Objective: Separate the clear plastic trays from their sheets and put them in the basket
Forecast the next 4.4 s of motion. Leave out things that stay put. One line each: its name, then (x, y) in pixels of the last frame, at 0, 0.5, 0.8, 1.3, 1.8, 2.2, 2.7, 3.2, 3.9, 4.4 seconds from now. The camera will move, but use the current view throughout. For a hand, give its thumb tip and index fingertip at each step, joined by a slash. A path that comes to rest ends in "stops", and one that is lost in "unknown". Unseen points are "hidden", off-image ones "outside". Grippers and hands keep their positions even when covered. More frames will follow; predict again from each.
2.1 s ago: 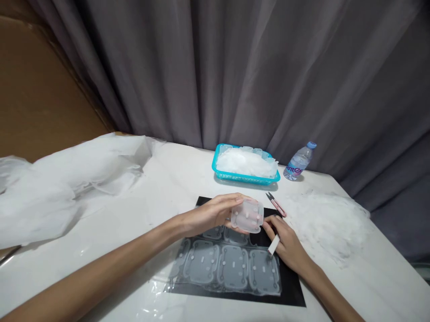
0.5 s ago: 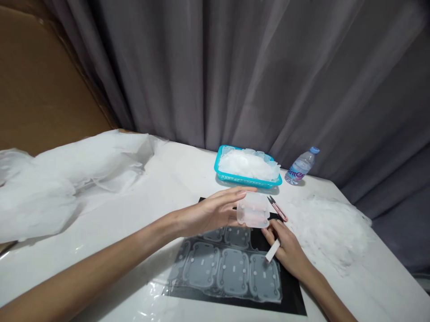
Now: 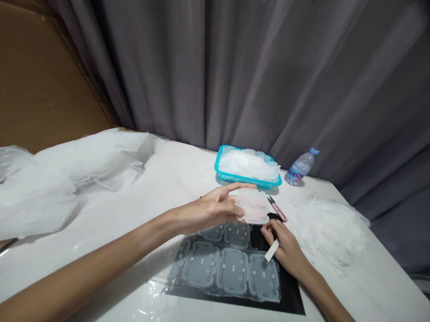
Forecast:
clear plastic tray: (251, 207) (251, 207) (251, 207) (250, 208) (247, 210) (242, 208) (240, 207) (239, 215) (232, 227) (237, 226)
left hand: (250, 212)/(259, 190) (248, 210)/(259, 187) (245, 198)/(259, 188) (246, 192)/(257, 190) (251, 201)/(257, 192) (251, 210)/(255, 194) (248, 212)/(256, 197) (246, 218)/(250, 204) (240, 234)/(240, 229) (246, 233)/(242, 232)

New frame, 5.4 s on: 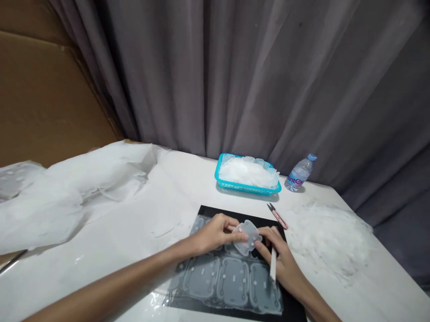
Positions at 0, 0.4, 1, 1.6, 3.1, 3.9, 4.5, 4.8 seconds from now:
clear plastic tray: (247, 237) (271, 192) hidden hidden hidden hidden hidden hidden
clear plastic tray: (165, 225) (172, 225) (185, 225) (231, 215) (235, 217) (238, 223) (333, 204) hidden
flat white stick tool: (273, 264) (270, 255) (266, 242) (276, 229) (283, 225) (292, 244) (377, 186) (406, 182)
left hand: (251, 240)/(246, 242) (192, 207)/(180, 209) (192, 226)/(182, 226) (227, 219)/(224, 215) (235, 213)/(237, 211) (231, 221)/(235, 221) (228, 240)/(232, 231) (235, 249)/(238, 238)
right hand: (257, 240)/(251, 235) (282, 197)/(276, 197) (257, 217)/(254, 215) (245, 215)/(245, 216) (248, 208)/(244, 208) (251, 214)/(250, 214) (331, 189)/(329, 192) (374, 182)/(371, 188)

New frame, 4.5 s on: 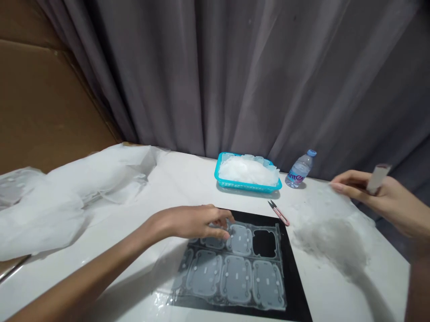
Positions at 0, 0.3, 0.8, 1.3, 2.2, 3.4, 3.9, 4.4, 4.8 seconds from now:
clear plastic tray: (240, 240) (240, 240) (240, 240) (240, 240) (240, 240) (240, 240) (240, 235) (250, 208) (225, 244)
flat white stick tool: (378, 179) (408, 174) (296, 224) (291, 261) (270, 265) (272, 274) (274, 279) (290, 228) (269, 231)
left hand: (230, 238)/(233, 229) (236, 246)/(239, 236) (254, 277)/(258, 234) (247, 263)/(250, 220) (246, 261)/(243, 227) (244, 263)/(242, 228) (245, 262)/(239, 218) (233, 233)/(236, 228) (236, 233)/(238, 233)
right hand: (331, 184)/(329, 186) (375, 175)/(372, 181) (273, 210)/(267, 219) (262, 256)/(264, 258) (245, 253)/(244, 256) (247, 256)/(245, 257) (243, 249)/(236, 242) (264, 205)/(260, 211) (256, 212)/(245, 222)

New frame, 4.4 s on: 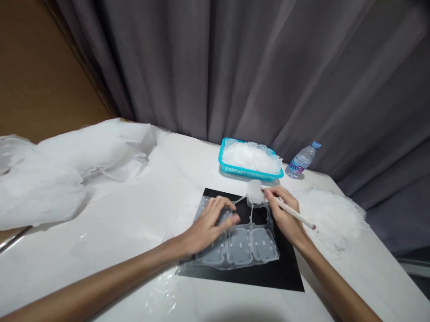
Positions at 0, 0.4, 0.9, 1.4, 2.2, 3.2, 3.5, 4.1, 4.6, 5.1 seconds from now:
clear plastic tray: (256, 192) (230, 224) (232, 222) (234, 219) (238, 216) (245, 205) (268, 150) hidden hidden hidden
flat white stick tool: (293, 212) (271, 214) (250, 216) (265, 213) hidden (274, 211) (268, 215) (254, 223) (245, 233) (244, 240)
left hand: (238, 214)/(238, 211) (240, 215)/(240, 215) (236, 238)/(248, 238) (233, 195)/(241, 210) (227, 189)/(246, 209) (238, 208)/(240, 207) (228, 222)/(230, 215) (219, 238)/(223, 214) stops
right hand: (269, 190)/(264, 196) (262, 196)/(250, 205) (245, 202)/(246, 210) (248, 201)/(247, 206) (247, 202)/(246, 206) (256, 195)/(255, 198) (282, 141)/(280, 148) (225, 221)/(228, 225) (223, 229)/(223, 234) (225, 230)/(223, 235)

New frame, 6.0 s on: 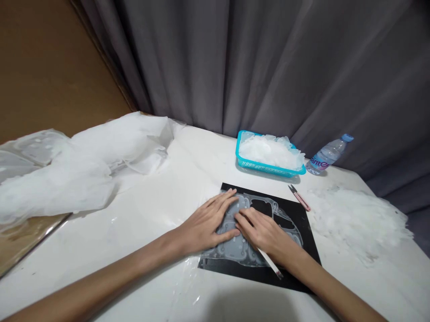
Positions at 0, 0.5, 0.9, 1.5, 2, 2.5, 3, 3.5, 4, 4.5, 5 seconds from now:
clear plastic tray: (236, 207) (261, 178) (227, 216) (229, 216) (231, 216) (235, 214) (237, 212) (238, 213) (275, 147) hidden hidden
clear plastic sheet of trays: (243, 240) (245, 233) (246, 235) (246, 239) (244, 241) (244, 241) (244, 241) (244, 241) (244, 241) (242, 237) (268, 242)
flat white stick tool: (267, 259) (296, 188) (299, 222) (282, 212) (271, 206) hidden hidden hidden hidden (283, 244) (337, 253)
left hand: (240, 234)/(241, 198) (240, 236)/(239, 194) (237, 210)/(233, 210) (235, 239)/(244, 252) (233, 195)/(238, 204) (218, 182)/(244, 201) (215, 179)/(245, 197) (225, 186)/(246, 204) (225, 226)/(232, 198) (223, 230)/(232, 198) (239, 233)/(243, 210)
right hand: (243, 227)/(232, 220) (273, 173)/(268, 178) (253, 216)/(238, 227) (239, 206)/(241, 215) (255, 190)/(249, 187) (249, 202)/(250, 207) (251, 200)/(250, 205) (251, 200)/(249, 204) (288, 136)/(287, 144) (271, 232)/(273, 225) (322, 234)/(310, 230)

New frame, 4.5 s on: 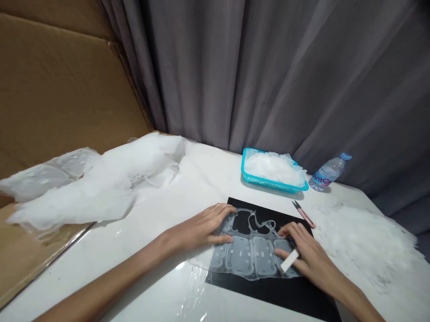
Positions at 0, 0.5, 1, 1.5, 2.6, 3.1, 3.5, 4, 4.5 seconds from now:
clear plastic tray: hidden (246, 221) (244, 221) (244, 221) (245, 212) (235, 235) (236, 238) (237, 242) (255, 264)
clear plastic sheet of trays: (250, 248) (274, 254) (270, 258) (270, 258) (270, 253) (267, 253) (265, 253) (267, 253) (268, 250)
flat white stick tool: (290, 260) (345, 271) (274, 241) (272, 242) (280, 244) (285, 251) (266, 244) (273, 234) (261, 227)
left hand: (232, 241)/(240, 211) (246, 246)/(250, 223) (246, 248)/(243, 238) (245, 251)/(242, 236) (250, 253)/(243, 241) (237, 217)/(243, 225) (243, 225)/(242, 227) (242, 234)/(242, 234) (250, 282)/(257, 296)
right hand: (277, 247)/(279, 240) (328, 250)/(316, 246) (251, 235)/(249, 236) (252, 238)/(249, 240) (261, 210)/(256, 208) (256, 250)/(240, 241) (250, 222)/(246, 230) (244, 231)/(245, 233) (247, 215)/(250, 222)

